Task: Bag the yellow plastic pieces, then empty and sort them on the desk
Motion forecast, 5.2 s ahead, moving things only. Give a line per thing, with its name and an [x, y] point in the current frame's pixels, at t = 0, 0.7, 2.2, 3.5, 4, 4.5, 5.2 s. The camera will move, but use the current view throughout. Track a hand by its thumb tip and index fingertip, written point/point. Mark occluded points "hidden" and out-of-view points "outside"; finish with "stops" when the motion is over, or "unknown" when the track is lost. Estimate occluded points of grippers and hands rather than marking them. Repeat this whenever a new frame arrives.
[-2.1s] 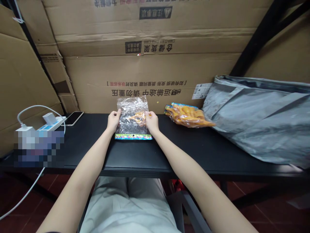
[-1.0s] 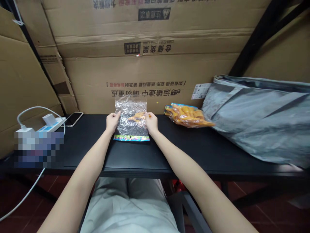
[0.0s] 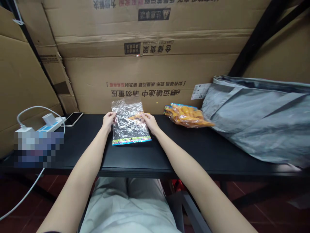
clear plastic bag with colorful header: [130, 123] [130, 128] [136, 127] [100, 101] [87, 113] [84, 116] [85, 116]
left hand: [117, 111]/[115, 115] [118, 110]/[117, 116] [122, 114]/[120, 116] [102, 117]/[106, 113] [93, 124]/[93, 122] [98, 119]/[97, 115] [100, 117]/[99, 116]
right hand: [140, 113]/[141, 118] [140, 114]/[141, 120] [153, 109]/[150, 113] [158, 106]/[157, 109] [137, 121]/[138, 124] [138, 125]/[135, 123] [139, 123]/[136, 122]

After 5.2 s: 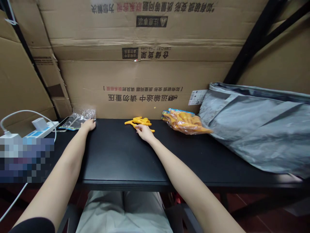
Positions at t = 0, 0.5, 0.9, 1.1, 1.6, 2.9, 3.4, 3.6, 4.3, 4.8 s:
clear plastic bag with colorful header: [185, 121] [185, 121] [185, 121] [185, 121] [187, 122] [132, 124] [131, 123] [131, 124] [131, 125] [128, 125]
left hand: [95, 122]/[95, 120] [97, 123]/[96, 120] [97, 125]/[96, 121] [98, 126]/[97, 121] [107, 121]/[107, 117] [123, 128]/[123, 119] [115, 124]/[119, 119] [117, 128]/[121, 124] [120, 133]/[119, 125] [112, 129]/[114, 129]
right hand: [137, 129]/[133, 127] [138, 128]/[135, 125] [148, 116]/[145, 121] [174, 114]/[167, 117] [182, 120]/[172, 118] [134, 122]/[131, 133] [130, 126]/[128, 128] [133, 129]/[132, 132] [126, 132]/[122, 126] [128, 132]/[122, 127]

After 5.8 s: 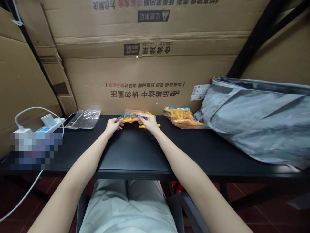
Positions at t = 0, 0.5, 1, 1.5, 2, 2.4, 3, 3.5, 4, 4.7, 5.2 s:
clear plastic bag with colorful header: [130, 117] [129, 116] [130, 116] [130, 116] [129, 117] [130, 117] [128, 116] [128, 111] [126, 112] [124, 117] [131, 121]
left hand: [124, 118]/[124, 121] [122, 114]/[120, 117] [123, 116]/[122, 115] [122, 113]/[121, 117] [124, 117]/[123, 117] [124, 116]/[123, 120] [123, 114]/[123, 116] [119, 111]/[119, 111] [115, 108]/[115, 108] [109, 112]/[110, 114] [117, 112]/[116, 119]
right hand: [137, 116]/[134, 116] [136, 113]/[135, 119] [138, 112]/[135, 114] [135, 116]/[133, 116] [135, 117]/[133, 118] [134, 117]/[134, 119] [138, 115]/[134, 114] [140, 118]/[135, 106] [141, 115]/[133, 117] [143, 110]/[139, 116] [141, 112]/[142, 116]

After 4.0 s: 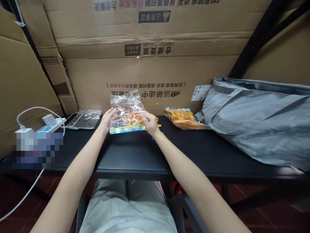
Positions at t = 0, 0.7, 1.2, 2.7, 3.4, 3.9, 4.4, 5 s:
clear plastic bag with colorful header: [127, 113] [125, 117] [131, 122] [131, 129] [131, 131] [131, 122] [134, 120] [140, 113]
left hand: [116, 109]/[115, 109] [110, 112]/[110, 114] [118, 112]/[117, 119] [114, 114]/[115, 116] [111, 114]/[112, 116] [115, 113]/[116, 119] [120, 117]/[117, 113] [131, 128]/[144, 123]
right hand: [141, 115]/[133, 117] [144, 111]/[139, 117] [141, 112]/[142, 116] [141, 114]/[140, 115] [140, 115]/[139, 116] [143, 113]/[142, 116] [148, 110]/[145, 113] [157, 107]/[151, 109]

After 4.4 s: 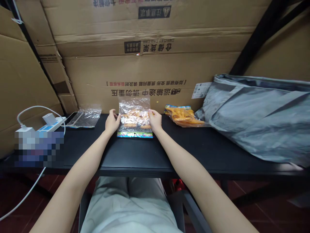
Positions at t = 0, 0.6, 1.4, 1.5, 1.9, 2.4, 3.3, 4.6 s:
clear plastic bag with colorful header: [135, 118] [140, 111] [101, 96] [92, 102] [87, 116] [87, 116] [84, 117] [84, 117]
left hand: [121, 115]/[118, 112] [132, 126]/[145, 121] [99, 114]/[104, 109] [92, 117]/[95, 116] [89, 127]/[89, 126] [96, 127]/[102, 123] [119, 123]/[120, 118] [128, 125]/[126, 115]
right hand: [149, 108]/[146, 111] [157, 105]/[151, 107] [143, 111]/[141, 111] [138, 117]/[136, 116] [134, 128]/[130, 125] [134, 128]/[129, 125] [136, 125]/[131, 123] [171, 110]/[165, 112]

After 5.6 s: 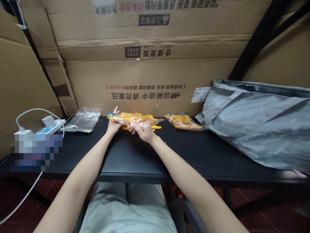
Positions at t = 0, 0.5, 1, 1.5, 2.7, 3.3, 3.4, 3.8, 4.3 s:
clear bag of yellow plastic pieces: [135, 120] [136, 116] [129, 117] [130, 118] [132, 117] [131, 117] [131, 119] stops
left hand: [126, 119]/[119, 106] [123, 117]/[124, 110] [124, 122]/[126, 115] [127, 124]/[129, 124] [121, 119]/[126, 118] [122, 121]/[124, 122] [122, 121]/[123, 123] [120, 120]/[120, 122] [121, 122]/[118, 112]
right hand: [134, 125]/[126, 129] [139, 117]/[135, 124] [138, 125]/[138, 117] [134, 123]/[132, 123] [139, 112]/[137, 113] [137, 115]/[136, 118] [136, 116]/[135, 118] [136, 124]/[134, 119] [140, 122]/[136, 120]

